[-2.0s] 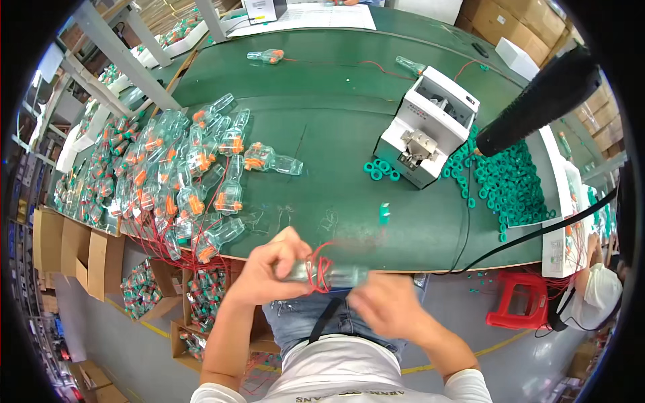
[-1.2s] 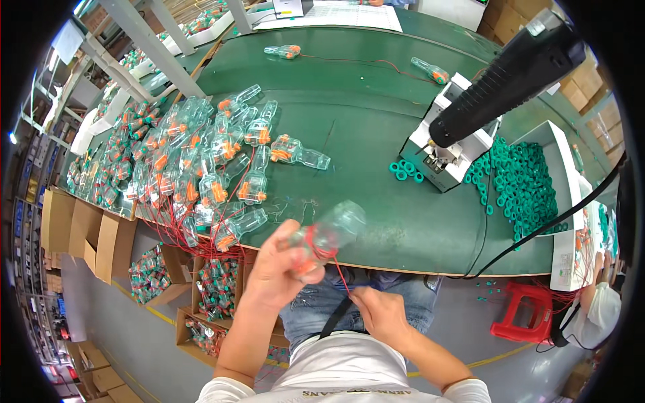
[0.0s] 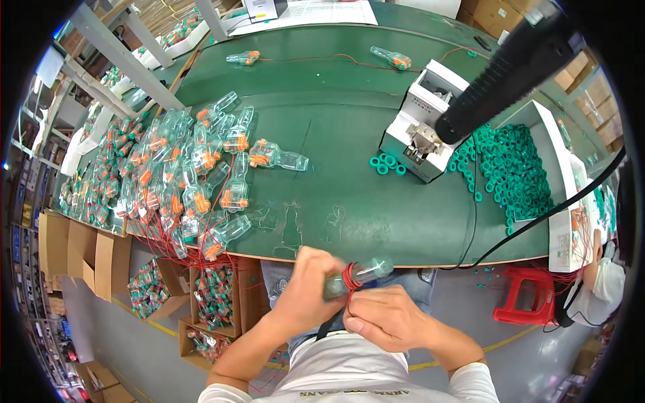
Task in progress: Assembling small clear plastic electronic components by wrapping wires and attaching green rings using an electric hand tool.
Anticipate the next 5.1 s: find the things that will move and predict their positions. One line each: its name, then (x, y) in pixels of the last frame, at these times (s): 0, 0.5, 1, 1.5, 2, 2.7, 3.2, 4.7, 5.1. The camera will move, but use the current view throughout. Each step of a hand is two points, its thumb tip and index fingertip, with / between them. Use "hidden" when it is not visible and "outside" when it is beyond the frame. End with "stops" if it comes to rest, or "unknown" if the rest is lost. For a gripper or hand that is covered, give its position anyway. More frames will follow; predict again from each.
clear plastic component with red wire: (355, 276) (339, 247) (329, 246) (317, 264) (321, 225) (304, 222) (301, 228) hidden hidden
green plastic ring: hidden hidden hidden hidden (347, 262) (301, 253) hidden hidden hidden
left hand: (341, 285)/(337, 261) (351, 268)/(346, 236) (348, 254)/(336, 239) (327, 265)/(320, 246) (322, 214)/(317, 208) (289, 210)/(303, 196) (296, 215)/(306, 207) (254, 152)/(255, 138) (275, 93)/(268, 82)
right hand: (346, 326)/(356, 322) (370, 265)/(369, 251) (349, 281)/(356, 264) (369, 205)/(368, 202) (344, 266)/(353, 256) (359, 153)/(368, 143) (344, 235)/(356, 227) (411, 235)/(412, 235) (406, 237)/(406, 238)

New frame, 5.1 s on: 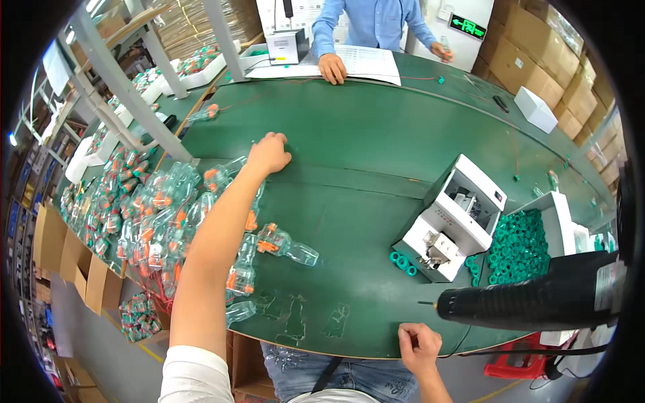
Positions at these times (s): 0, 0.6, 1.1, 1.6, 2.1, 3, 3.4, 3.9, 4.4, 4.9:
clear plastic component with red wire: (286, 246) (304, 253) (304, 206) stops
left hand: (286, 155)/(280, 141) (297, 266)/(308, 242) (211, 346)/(189, 341) (217, 336)/(213, 333) (217, 329)/(205, 323) (149, 389)/(157, 395) (162, 367)/(177, 382) (274, 358)/(247, 348) (379, 366)/(375, 357) (373, 368)/(375, 364)
right hand: (404, 329)/(404, 331) (402, 327)/(403, 329) (320, 353)/(315, 343) (265, 287)/(242, 264) (232, 283)/(230, 280) (304, 186)/(313, 183) outside/(252, 385) (390, 363)/(392, 346) (397, 363)/(393, 351) (387, 367)/(384, 358)

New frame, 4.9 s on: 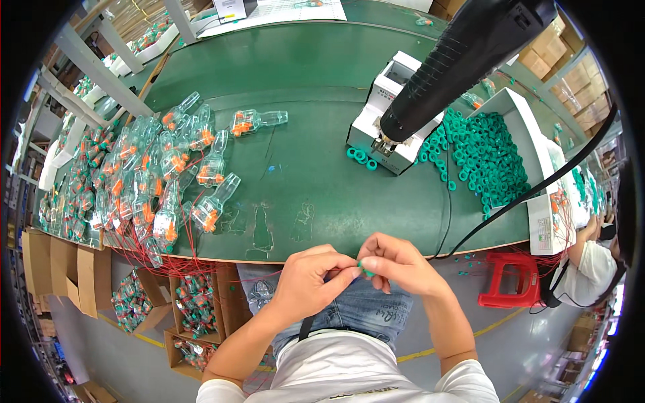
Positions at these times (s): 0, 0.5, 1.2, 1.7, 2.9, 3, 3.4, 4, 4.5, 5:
clear plastic component with red wire: (202, 129) (202, 129) (202, 129) (202, 129) (202, 129) (202, 129) (202, 129) (202, 89) (303, 230) (302, 251)
black electric screwdriver: (464, 60) (464, 60) (432, 94) (409, 156) (464, 68) stops
left hand: (351, 269)/(352, 264) (357, 262)/(357, 243) (356, 221)/(353, 206) (358, 220)/(349, 210) (366, 276)/(366, 262) (351, 269)/(357, 254) (189, 142)/(186, 139) (218, 102)/(203, 101) (303, 248)/(286, 220) (298, 286)/(284, 263)
right hand: (365, 263)/(361, 258) (369, 243)/(372, 241) (437, 90)/(418, 60) (398, 183)/(381, 128) (395, 277)/(394, 276) (406, 294)/(409, 295) (455, 336)/(449, 349) (442, 339)/(446, 343) (363, 261)/(362, 253) (321, 311)/(319, 306)

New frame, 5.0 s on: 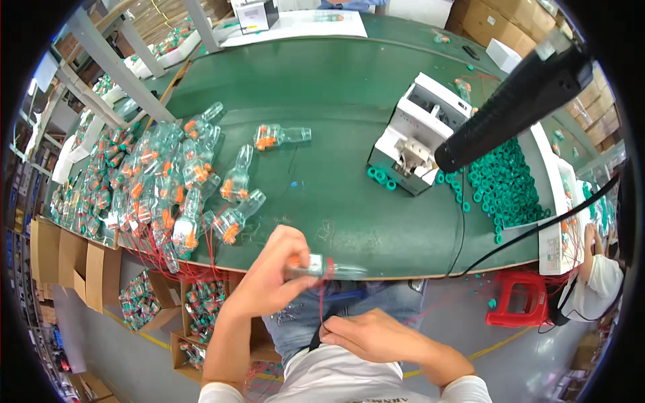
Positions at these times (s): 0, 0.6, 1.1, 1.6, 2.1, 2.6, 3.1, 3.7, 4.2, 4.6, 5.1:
clear plastic component with red wire: (322, 267) (320, 332) (321, 291) (337, 253) (335, 256) (327, 251) (311, 254) (326, 238) (316, 241) (291, 248) (309, 275)
green plastic ring: hidden hidden hidden hidden hidden hidden hidden (339, 271) (330, 270) (291, 280) hidden
left hand: (317, 300)/(304, 278) (304, 327)/(298, 309) (309, 314)/(290, 301) (343, 273)/(340, 241) (343, 260)/(334, 238) (341, 262)/(326, 236) (308, 246)/(315, 237) (335, 236)/(322, 223) (318, 238)/(317, 225) (282, 233)/(303, 224) (304, 273)/(320, 270)
right hand: (336, 324)/(334, 320) (342, 308)/(343, 303) (335, 300)/(336, 294) (359, 308)/(348, 302) (358, 274)/(365, 259) (357, 286)/(369, 276) (374, 185)/(383, 176) (338, 275)/(345, 253) (336, 261)/(343, 246) (350, 231)/(357, 224) (337, 294)/(331, 293)

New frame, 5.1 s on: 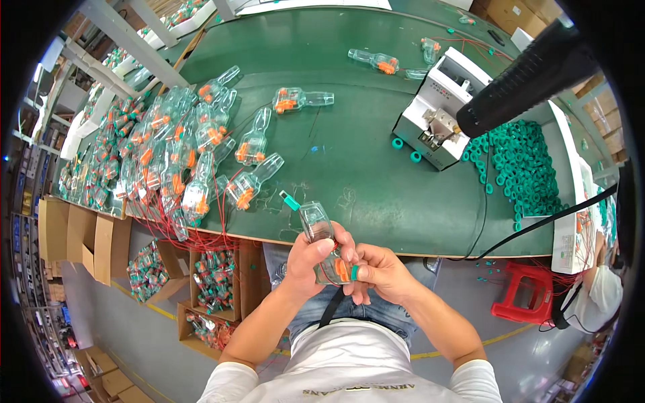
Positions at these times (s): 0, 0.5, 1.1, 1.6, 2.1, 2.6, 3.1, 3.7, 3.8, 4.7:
clear plastic component with red wire: (328, 245) (318, 266) (370, 209) (374, 196) (361, 241) (349, 267) (224, 284) hidden hidden hidden
green plastic ring: (355, 272) (348, 288) hidden hidden (382, 272) (371, 291) hidden hidden hidden hidden
left hand: (324, 242)/(340, 240) (323, 270)/(333, 263) (371, 218)/(356, 210) (367, 210)/(353, 202) (378, 243)/(377, 241) (361, 268)/(360, 263) (228, 276)/(232, 280) (253, 83)/(257, 72) (344, 66)/(356, 60) (342, 204)/(351, 187)
right hand: (356, 267)/(349, 266) (349, 286)/(342, 275) (421, 231)/(426, 206) (419, 219)/(419, 207) (404, 195)/(352, 192) (385, 224)/(355, 230) (430, 229)/(423, 236) (417, 231)/(417, 233) (418, 232)/(418, 234) (367, 194)/(356, 204)

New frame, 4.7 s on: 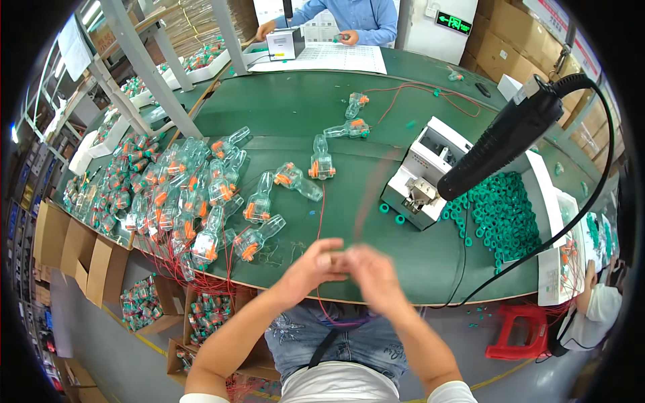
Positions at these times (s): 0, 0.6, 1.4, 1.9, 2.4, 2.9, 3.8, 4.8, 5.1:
clear plastic component with red wire: (321, 158) (321, 158) (321, 158) (321, 158) (321, 158) (333, 167) (342, 335) (323, 291) (332, 287)
black electric screwdriver: (501, 139) (501, 139) (454, 155) (431, 217) (434, 217) (546, 156) stops
left hand: (333, 261)/(342, 247) (350, 247)/(350, 230) (374, 278)/(376, 269) (377, 274)/(377, 260) (381, 278)/(375, 269) (345, 179)/(321, 160) (318, 337)/(317, 319) (307, 309)/(296, 295) (321, 303)/(315, 285)
right hand: (355, 253)/(346, 262) (393, 299)/(414, 269) (460, 164)/(448, 134) (430, 244)/(414, 188) (433, 241)/(425, 184) (487, 264)/(519, 242) (345, 322)/(345, 322) (333, 338)/(338, 333) (327, 329)/(340, 324)

